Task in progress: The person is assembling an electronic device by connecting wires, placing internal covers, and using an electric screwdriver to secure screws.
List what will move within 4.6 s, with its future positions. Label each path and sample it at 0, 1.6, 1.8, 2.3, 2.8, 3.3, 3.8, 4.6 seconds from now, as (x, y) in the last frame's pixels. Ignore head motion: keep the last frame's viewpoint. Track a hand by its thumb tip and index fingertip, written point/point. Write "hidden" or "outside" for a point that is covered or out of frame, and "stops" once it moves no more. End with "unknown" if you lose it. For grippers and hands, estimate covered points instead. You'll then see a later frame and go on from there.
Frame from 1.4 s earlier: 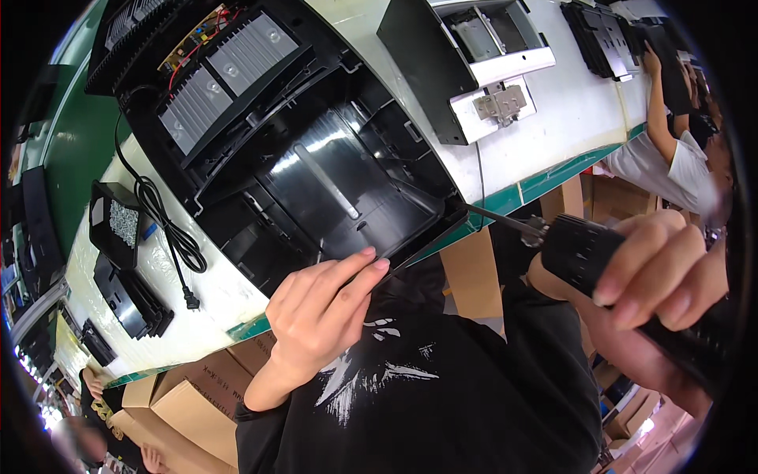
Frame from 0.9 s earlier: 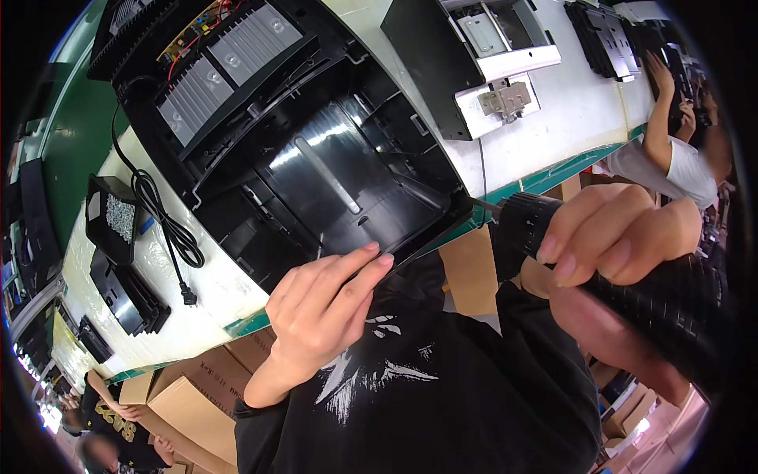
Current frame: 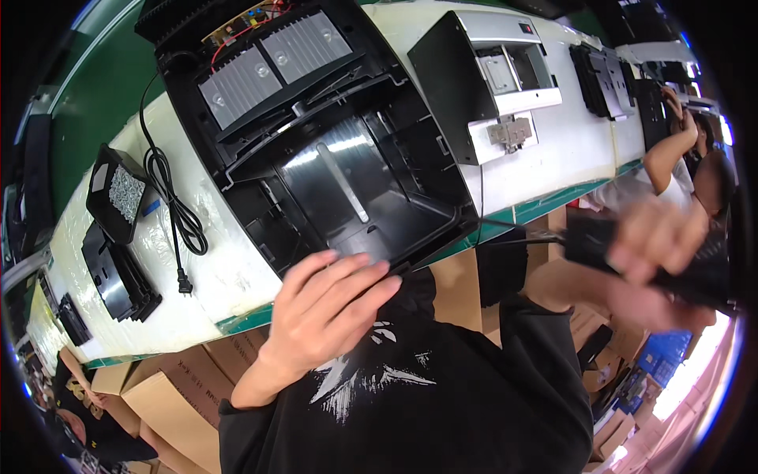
black device housing with heat sinks: (317, 133) (336, 127) (353, 121) (339, 117) (350, 109) (350, 112) (336, 110) (330, 114)
black electric screwdriver: (640, 255) (690, 233) (672, 273) (552, 409) (427, 422) (372, 437) outside (552, 136)
left hand: (363, 299)/(384, 279) (375, 289)/(352, 265) (346, 285)/(324, 258) (374, 287)/(351, 260) (377, 286)/(354, 261) (390, 287)/(359, 266) (376, 277)/(353, 260) (210, 220)/(193, 182)

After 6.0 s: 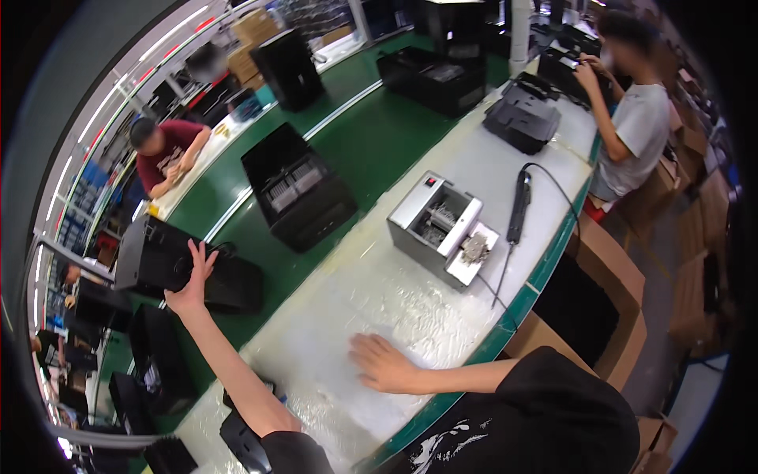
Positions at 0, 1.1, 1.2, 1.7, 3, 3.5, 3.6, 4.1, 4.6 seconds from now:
black device housing with heat sinks: (184, 267) (189, 244) (189, 244) (189, 244) (189, 244) hidden hidden hidden hidden
black device housing with heat sinks: (298, 187) (307, 169) (301, 174) (311, 237) (346, 339) (354, 335) (351, 332) (355, 338) (357, 334)
bundled black power cord: (219, 255) (259, 217) (259, 217) hidden hidden hidden hidden hidden hidden
bundled black power cord: hidden hidden hidden hidden (450, 278) (485, 360) (479, 356) (478, 348) (488, 353)
left hand: (168, 277)/(203, 255) (314, 192)/(315, 177) (309, 194)/(311, 180) (323, 299)/(326, 280) (449, 366)/(432, 349) (455, 369)/(452, 350) (451, 366)/(444, 350) (444, 364)/(432, 351) (441, 360)/(435, 350)
right hand: (357, 377)/(347, 360) (372, 361)/(364, 353) (370, 362)/(362, 355) (378, 363)/(373, 361) (403, 235)/(380, 175) (531, 347)/(532, 332) (481, 345)/(474, 329) (459, 351)/(475, 338) (465, 350)/(478, 338)

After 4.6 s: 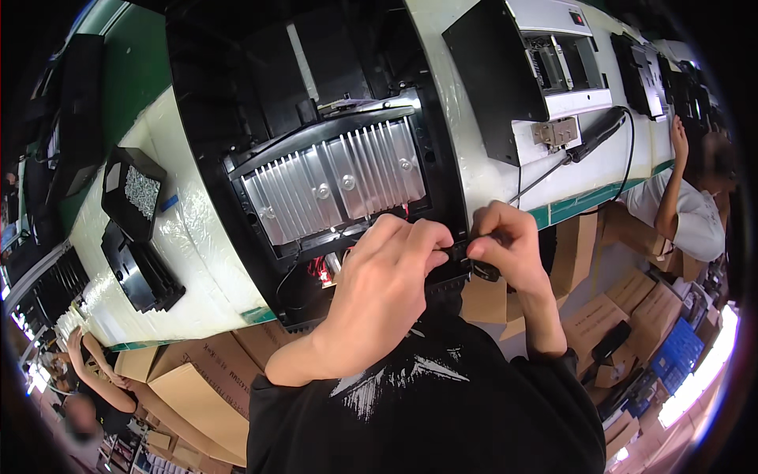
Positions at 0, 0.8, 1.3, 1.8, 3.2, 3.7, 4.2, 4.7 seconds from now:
black device housing with heat sinks: (320, 136) (328, 142) (341, 140) (310, 163) (310, 163) (310, 163) (306, 152) (318, 158)
black plastic cover panel: (134, 268) (134, 268) (135, 267) (89, 275) (299, 115) (306, 119) (327, 122) (321, 124)
left hand: (434, 252)/(439, 237) (302, 296)/(231, 228) (141, 251)/(103, 269) (142, 280)/(75, 281) (181, 200)/(177, 163) (268, 164)/(286, 125) (271, 172)/(294, 132) (239, 193)/(253, 165)
right hand: (463, 245)/(485, 241) (453, 192)/(452, 129) (455, 194)/(457, 138) (487, 200)/(483, 86) (377, 101)/(390, 52) (387, 103)/(373, 80) (607, 131)/(626, 123) (591, 116)/(593, 128)

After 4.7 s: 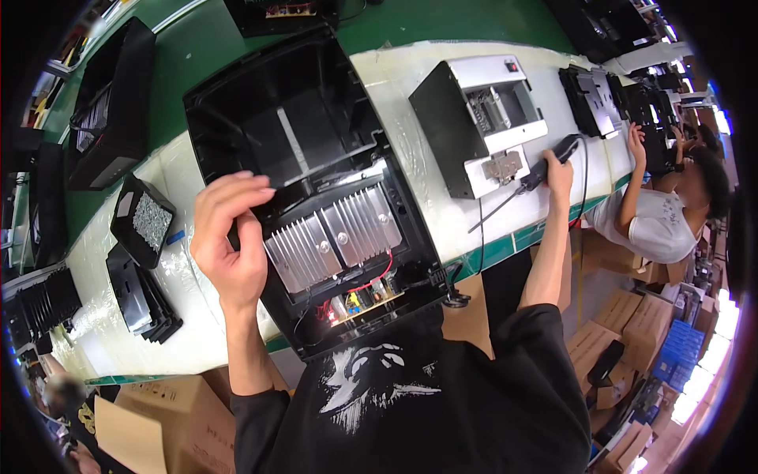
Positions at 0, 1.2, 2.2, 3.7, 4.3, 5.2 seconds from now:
black device housing with heat sinks: (317, 196) (329, 173) (333, 180) (325, 178) (332, 173) (334, 178)
black electric screwdriver: (550, 164) (632, 182) (642, 370) (543, 328) (647, 256) (658, 196)
black plastic cover panel: (320, 169) (316, 146) stops
left hand: (253, 219)/(268, 196) (275, 278)/(251, 220) (278, 270)/(268, 235) (278, 271)/(270, 242) (275, 274)/(266, 247) (295, 272)/(289, 257)
right hand: (548, 152)/(552, 163) (693, 225)/(650, 162) (648, 451)/(652, 414) (564, 417)/(536, 299) (674, 329)/(662, 241) (719, 205)/(662, 159)

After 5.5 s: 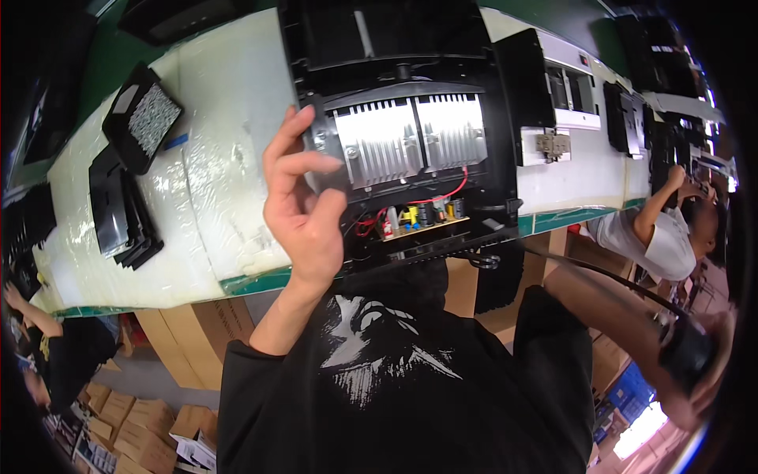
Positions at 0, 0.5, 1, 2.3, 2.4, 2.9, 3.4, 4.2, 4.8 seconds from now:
black device housing with heat sinks: (400, 95) (385, 101) (379, 103) (370, 100) (371, 101) (373, 122) (363, 150) (356, 150) (362, 149)
black electric screwdriver: (665, 254) (513, 388) (462, 369) (407, 373) (409, 385) (672, 362) (672, 284) (667, 284) (662, 113)
left hand: (331, 190)/(337, 165) (333, 190)/(342, 164) (339, 189)/(350, 166) (345, 186)/(354, 167) (346, 187)/(354, 157) (322, 226)/(330, 191) (290, 263)/(278, 241) (287, 267)/(272, 245) (293, 260)/(286, 239)

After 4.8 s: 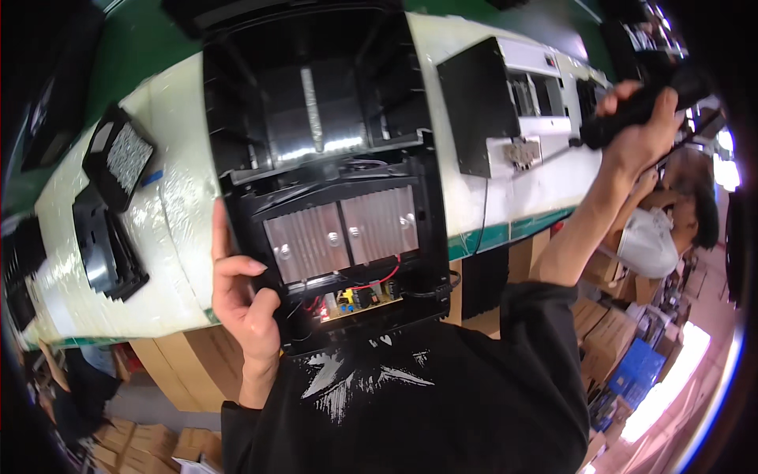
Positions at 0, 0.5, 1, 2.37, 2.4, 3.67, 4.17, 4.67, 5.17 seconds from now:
black device housing with heat sinks: (326, 178) (332, 179) (331, 177) (328, 178) (327, 177) (326, 177) (361, 200) (371, 230) (361, 232)
black electric screwdriver: (640, 109) (644, 116) (655, 136) (576, 115) (580, 112) (644, 110) (654, 111) (674, 114) (603, 120)
left hand: (268, 291)/(257, 273) (271, 281)/(272, 282) (273, 280)/(274, 289) (271, 282)/(270, 288) (271, 282)/(270, 287) (253, 285)/(260, 284) (241, 254)/(253, 251) (261, 250)/(291, 237) (264, 244)/(296, 225)

